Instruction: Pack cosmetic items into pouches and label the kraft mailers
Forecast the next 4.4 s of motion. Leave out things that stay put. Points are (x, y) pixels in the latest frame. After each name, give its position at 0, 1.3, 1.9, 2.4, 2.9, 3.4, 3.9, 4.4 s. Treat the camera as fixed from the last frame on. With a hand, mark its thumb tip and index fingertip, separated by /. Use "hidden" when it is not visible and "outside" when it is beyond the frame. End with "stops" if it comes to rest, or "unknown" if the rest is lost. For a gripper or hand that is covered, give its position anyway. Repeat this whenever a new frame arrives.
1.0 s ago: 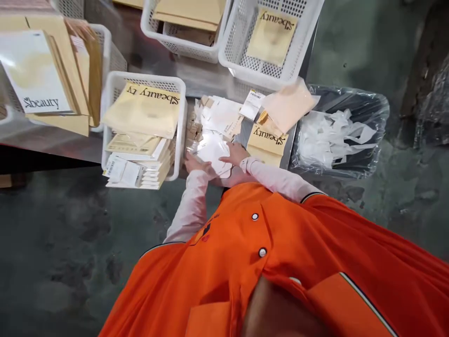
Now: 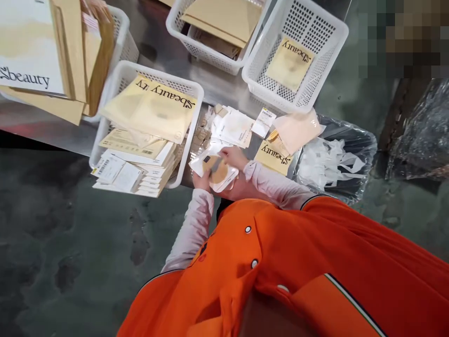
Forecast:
yellow beauty pouch: (273, 159) (273, 159) (273, 159) (273, 159) (275, 168) (274, 164) (279, 172) (265, 177)
clear packet with beige powder puff: (216, 168) (244, 173) (247, 170) (251, 171) (254, 180) hidden hidden hidden
left hand: (209, 164)/(204, 162) (246, 189)/(234, 166) (247, 182)/(241, 170) (247, 182)/(242, 167) (246, 186)/(249, 180) (257, 187)/(244, 161) (253, 181)/(252, 174) unknown

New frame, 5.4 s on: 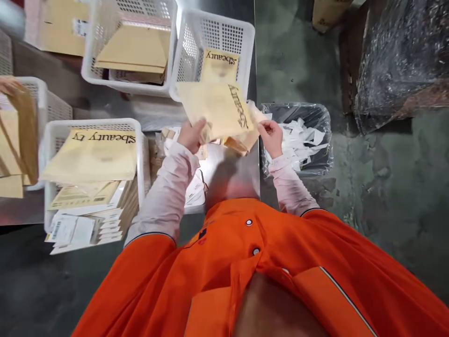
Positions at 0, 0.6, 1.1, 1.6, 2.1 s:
stack of yellow beauty pouches: hidden (235, 143) (234, 141) (234, 139) (221, 155)
right hand: (254, 124)/(254, 125) (235, 144)/(233, 129) (237, 140)/(234, 132) (237, 141)/(235, 132) (234, 144)/(233, 133)

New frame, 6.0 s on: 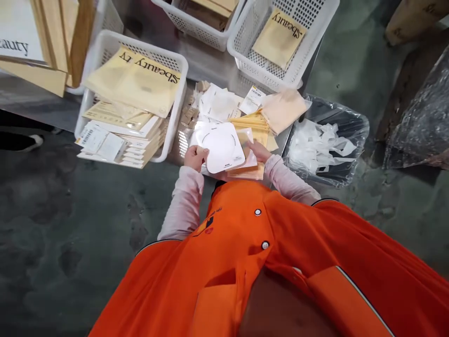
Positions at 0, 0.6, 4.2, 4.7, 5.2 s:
stack of yellow beauty pouches: (251, 140) (251, 140) (254, 106) (265, 167) (275, 153)
yellow beauty pouch: hidden hidden (250, 89) (256, 135) (255, 129)
clear packet with beige powder puff: (242, 150) (239, 153) (201, 183) (214, 170) (227, 159)
white die-cut card: (222, 148) (206, 143) (208, 147) stops
left hand: (203, 150)/(196, 150) (222, 143)/(216, 137) (213, 190)/(201, 182) unknown
right hand: (244, 139)/(245, 142) (242, 147)/(244, 139) (263, 100)/(259, 95) (244, 172)/(246, 174) (246, 153)/(247, 155)

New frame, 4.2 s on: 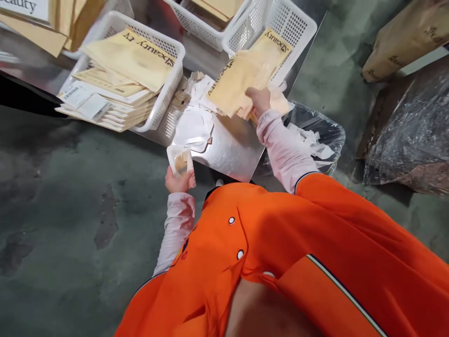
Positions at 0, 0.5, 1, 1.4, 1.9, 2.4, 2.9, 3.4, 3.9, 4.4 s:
stack of yellow beauty pouches: (237, 87) (237, 131) (246, 118) stops
yellow beauty pouch: (239, 81) (241, 123) (242, 120) (241, 120) (242, 119) (235, 116) (238, 127) (238, 144) (239, 135) (230, 118)
clear packet with beige powder puff: (181, 161) (197, 152) (212, 143) (226, 143) (225, 144) hidden hidden hidden hidden hidden
right hand: (249, 91)/(247, 88) (227, 159)/(228, 161) (232, 142)/(232, 145) (237, 143)/(235, 142) (234, 128)/(232, 132) (220, 137)/(222, 142) (220, 147)/(225, 154) (219, 143)/(218, 134) (242, 121)/(241, 128) (261, 118)/(261, 114)

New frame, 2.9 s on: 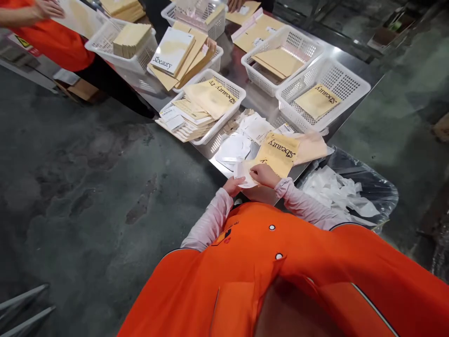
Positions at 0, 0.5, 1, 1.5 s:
yellow beauty pouch: (272, 159) (268, 174) (271, 167) (267, 150)
left hand: (248, 174)/(250, 172) (260, 170)/(260, 172) (253, 173)/(251, 175) (255, 156)/(251, 157)
right hand: (251, 172)/(253, 179) (252, 169)/(253, 161) (277, 156)/(274, 161) (295, 158)/(296, 154)

